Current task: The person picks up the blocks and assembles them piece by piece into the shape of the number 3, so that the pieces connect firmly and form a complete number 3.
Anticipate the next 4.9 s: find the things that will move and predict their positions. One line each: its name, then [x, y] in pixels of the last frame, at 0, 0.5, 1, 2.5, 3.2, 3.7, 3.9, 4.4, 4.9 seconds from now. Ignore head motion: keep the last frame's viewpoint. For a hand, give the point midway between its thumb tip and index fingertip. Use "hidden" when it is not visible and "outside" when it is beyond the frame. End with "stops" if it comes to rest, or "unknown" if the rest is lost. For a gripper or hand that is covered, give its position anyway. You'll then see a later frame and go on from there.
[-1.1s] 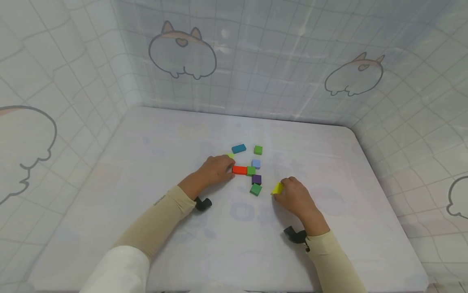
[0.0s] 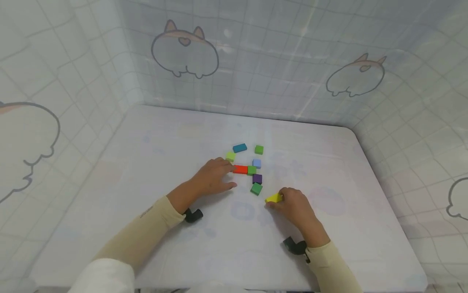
yellow rectangular block: [273, 199] [267, 203] [263, 204] [259, 207] [255, 206] [251, 204] [250, 203] [248, 202] [247, 199]
green square block: hidden [217, 168] [217, 168] [216, 172] [216, 176] [216, 179] [217, 181] stops
left hand: [229, 180] [232, 198] [227, 195] [207, 173] [206, 177] [207, 180] [208, 182] stops
right hand: [267, 204] [261, 208] [256, 211] [259, 210] [254, 210] [252, 208] [251, 208] [249, 206] [247, 205]

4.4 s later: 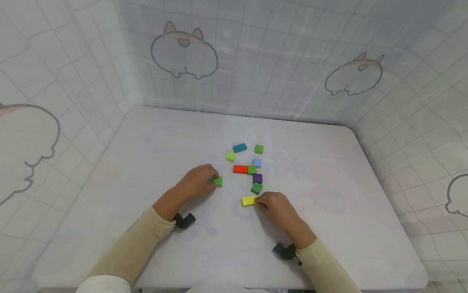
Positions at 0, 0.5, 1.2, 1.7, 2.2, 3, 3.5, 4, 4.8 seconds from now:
green square block: [218, 181] [219, 182] [221, 184] [224, 184] [226, 186] [229, 188] stops
left hand: [209, 184] [211, 183] [213, 185] [216, 187] [219, 189] [221, 191] stops

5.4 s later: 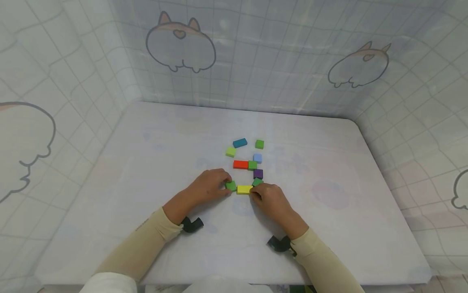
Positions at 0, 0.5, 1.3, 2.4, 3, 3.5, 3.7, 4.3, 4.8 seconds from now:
right hand: [244, 195] [244, 195] [244, 195] [245, 194] [249, 189] [253, 182] [252, 184] [244, 195] [242, 195]

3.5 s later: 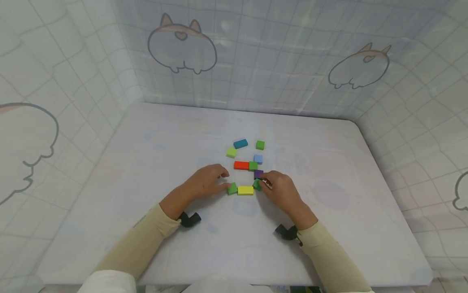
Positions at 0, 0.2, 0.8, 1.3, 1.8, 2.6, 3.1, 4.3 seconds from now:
right hand: [254, 182] [253, 184] [244, 195] stops

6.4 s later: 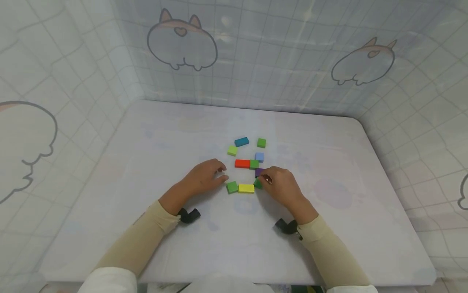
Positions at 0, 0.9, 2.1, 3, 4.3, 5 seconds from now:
left hand: [219, 176] [218, 163] [218, 154] [223, 147] [231, 146] [233, 145]
right hand: [254, 180] [266, 162] [264, 153] [263, 146] [260, 143] [258, 144]

